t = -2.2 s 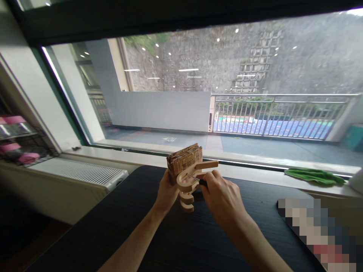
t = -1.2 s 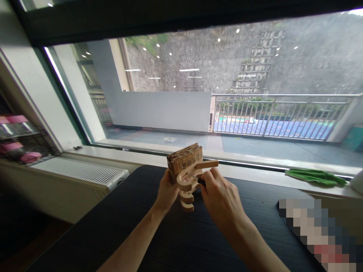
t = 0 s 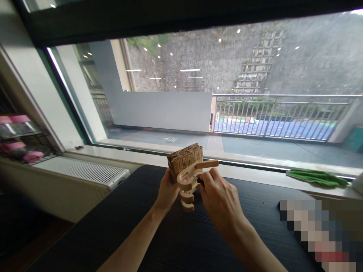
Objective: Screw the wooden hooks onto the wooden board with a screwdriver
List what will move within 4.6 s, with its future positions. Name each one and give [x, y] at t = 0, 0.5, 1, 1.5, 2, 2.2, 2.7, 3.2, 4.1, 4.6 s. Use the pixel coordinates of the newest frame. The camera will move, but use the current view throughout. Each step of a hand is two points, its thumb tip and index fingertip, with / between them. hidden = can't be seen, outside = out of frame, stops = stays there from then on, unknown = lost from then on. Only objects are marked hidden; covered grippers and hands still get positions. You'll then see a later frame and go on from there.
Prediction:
right hand: [206, 184]/[201, 180] [203, 184]/[204, 193] [205, 184]/[201, 180] [202, 181]/[201, 183] [205, 186]/[204, 177] [209, 182]/[204, 175] [203, 178]/[201, 182] [210, 183]/[203, 175] [203, 189]/[202, 176] [204, 181]/[200, 175]

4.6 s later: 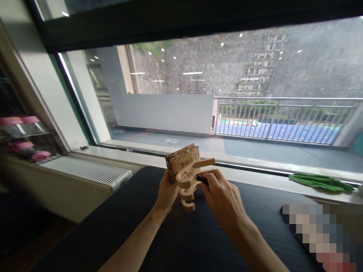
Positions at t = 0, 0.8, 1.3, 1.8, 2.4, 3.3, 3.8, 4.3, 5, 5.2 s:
board with three wooden hooks attached: [185, 173] [186, 174] [186, 174] [187, 174] [185, 174] [192, 180] stops
black-handled screwdriver: [202, 180] [204, 180] [203, 181] [204, 183] [204, 182] [207, 195] [207, 197] [207, 196] [211, 197] [211, 193]
left hand: [187, 179]/[180, 169] [187, 179]/[181, 170] [187, 179]/[180, 170] [187, 179]/[181, 170] [186, 178]/[180, 170] [191, 190]/[188, 177] stops
right hand: [206, 183]/[202, 177] [211, 186]/[207, 178] [206, 183]/[205, 181] [208, 190]/[205, 178] [206, 184]/[210, 190] [213, 201]/[211, 204] [206, 197]/[202, 206] [212, 201]/[208, 201] [215, 206]/[209, 189] [220, 202]/[213, 191]

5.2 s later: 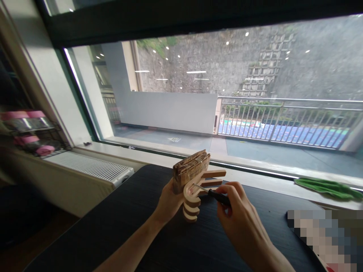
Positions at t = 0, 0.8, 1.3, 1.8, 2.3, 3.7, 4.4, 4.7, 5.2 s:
black-handled screwdriver: [215, 196] [215, 200] [213, 197] [214, 200] [214, 198] [215, 205] [218, 205] [215, 202] [214, 202]
right hand: [224, 205]/[217, 194] [219, 212]/[211, 193] [225, 209]/[219, 198] [222, 207]/[217, 200] [224, 212]/[216, 191] [218, 211]/[217, 209] [216, 212]/[212, 200] [225, 212]/[216, 199] [219, 211]/[215, 200]

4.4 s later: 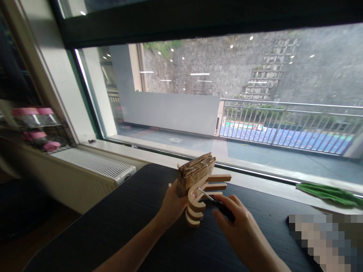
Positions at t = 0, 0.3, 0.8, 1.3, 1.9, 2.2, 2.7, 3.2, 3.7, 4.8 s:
black-handled screwdriver: [220, 206] [217, 202] [216, 202] [218, 202] [214, 198] [215, 200] [218, 201] [217, 200] [215, 201] [219, 202]
right hand: [218, 212]/[214, 200] [227, 212]/[218, 199] [221, 211]/[217, 201] [226, 216]/[218, 192] [228, 216]/[216, 193] [224, 212]/[219, 199] [226, 213]/[219, 194] [226, 210]/[221, 199] [224, 210]/[218, 204] [224, 208]/[225, 218]

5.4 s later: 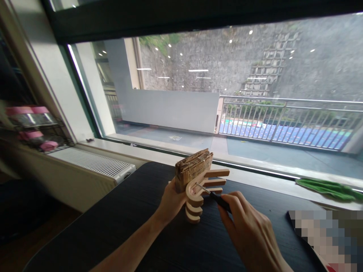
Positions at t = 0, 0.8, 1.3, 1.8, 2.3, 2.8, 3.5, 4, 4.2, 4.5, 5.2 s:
right hand: [224, 207]/[221, 203] [225, 210]/[222, 200] [223, 207]/[220, 202] [221, 209]/[216, 201] [230, 210]/[220, 196] [222, 211]/[220, 198] [225, 215]/[215, 203] [225, 208]/[223, 208] [226, 210]/[221, 199] [231, 212]/[225, 200] [226, 212]/[222, 194]

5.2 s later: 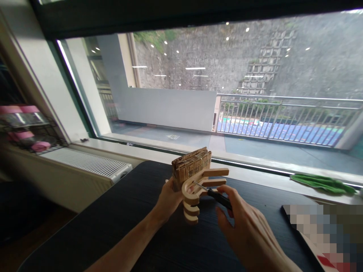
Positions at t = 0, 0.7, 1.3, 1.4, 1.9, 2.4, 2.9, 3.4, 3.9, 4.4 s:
board with three wooden hooks attached: [193, 181] [192, 181] [193, 182] [193, 182] [194, 182] [193, 182] [194, 182] [199, 196] [215, 224] [215, 225]
black-handled screwdriver: [217, 197] [216, 197] [217, 199] [217, 199] [217, 199] [217, 199] [212, 204] [255, 195] [257, 204] [254, 198]
left hand: [194, 188]/[190, 177] [194, 188]/[190, 177] [194, 189]/[191, 177] [194, 189]/[190, 178] [194, 189]/[190, 178] [195, 189]/[191, 178] [195, 189]/[192, 178] [192, 188]/[196, 183] [208, 207]/[214, 204] [209, 208]/[215, 205]
right hand: [221, 208]/[218, 191] [222, 206]/[220, 202] [223, 207]/[219, 200] [222, 206]/[219, 200] [217, 203]/[219, 204] [224, 205]/[219, 198] [215, 206]/[217, 221] [251, 199]/[249, 208] [247, 207]/[240, 200] [251, 199]/[242, 199]

